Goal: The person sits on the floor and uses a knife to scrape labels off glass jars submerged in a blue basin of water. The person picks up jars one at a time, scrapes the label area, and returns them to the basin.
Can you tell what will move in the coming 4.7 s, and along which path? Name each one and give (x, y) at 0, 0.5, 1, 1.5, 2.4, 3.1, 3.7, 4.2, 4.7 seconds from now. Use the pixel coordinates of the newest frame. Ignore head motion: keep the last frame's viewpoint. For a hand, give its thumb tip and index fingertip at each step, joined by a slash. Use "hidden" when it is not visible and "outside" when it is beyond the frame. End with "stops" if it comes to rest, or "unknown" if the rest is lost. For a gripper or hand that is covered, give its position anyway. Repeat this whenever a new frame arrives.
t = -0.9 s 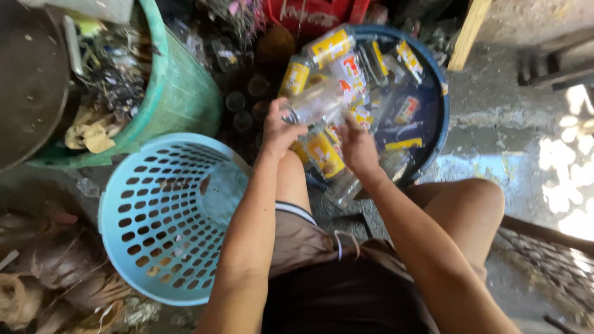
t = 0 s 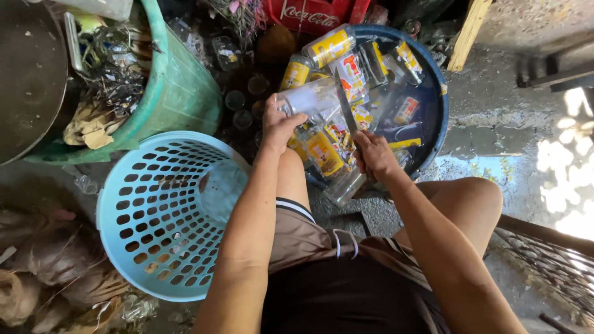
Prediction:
clear glass jar: (309, 100) (308, 99) (310, 103) (314, 106) (317, 105) (318, 103) (320, 101) (324, 98) (324, 104)
knife with dark handle: (351, 121) (346, 131) (354, 133) (322, 127) (300, 114) (324, 125) (338, 121) (342, 115) (346, 119)
left hand: (308, 113)/(279, 93) (308, 113)/(280, 91) (309, 113)/(282, 92) (306, 122)/(284, 96) (304, 126)/(287, 96) (301, 125)/(292, 92) (300, 122)/(291, 88) (301, 118)/(299, 89) (297, 122)/(297, 92)
right hand: (357, 133)/(352, 145) (354, 143)/(348, 154) (354, 142)/(349, 147) (326, 140)/(324, 124) (325, 141)/(325, 128) (329, 144)/(334, 141) (324, 133)/(326, 122) (331, 145)/(341, 139) (337, 138)/(345, 137)

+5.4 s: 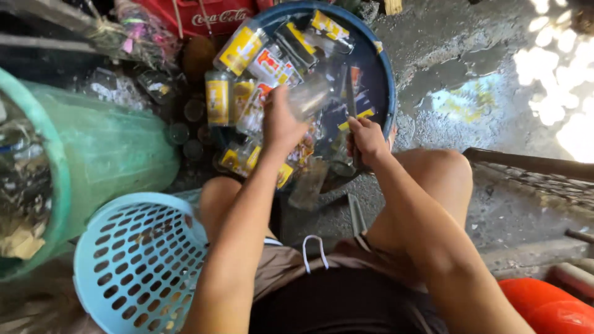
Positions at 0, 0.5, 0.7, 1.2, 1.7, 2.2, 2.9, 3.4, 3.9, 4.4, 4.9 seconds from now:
clear glass jar: (307, 98) (333, 77) (332, 71) (308, 80) (246, 123) (246, 124) (237, 124) (237, 121) (235, 121) (288, 104) (332, 79)
knife with dark handle: (352, 111) (364, 102) (354, 99) (351, 102) (287, 134) (279, 133) (282, 133) (271, 131) (273, 133) (347, 112) (356, 110)
left hand: (300, 123)/(286, 88) (328, 91)/(322, 64) (328, 90)/(322, 65) (302, 103)/(283, 71) (246, 151)/(217, 125) (247, 148)/(217, 126) (233, 132)/(224, 139) (215, 123)/(232, 134) (209, 124)/(232, 137) (277, 103)/(273, 117) (334, 79)/(319, 96)
right hand: (346, 118)/(344, 123) (359, 104)/(355, 109) (357, 109)/(353, 111) (349, 114)/(348, 106) (288, 165)/(287, 150) (274, 159)/(274, 142) (274, 156)/(277, 141) (268, 160)/(272, 150) (272, 159)/(268, 142) (340, 125)/(338, 123) (363, 117)/(358, 123)

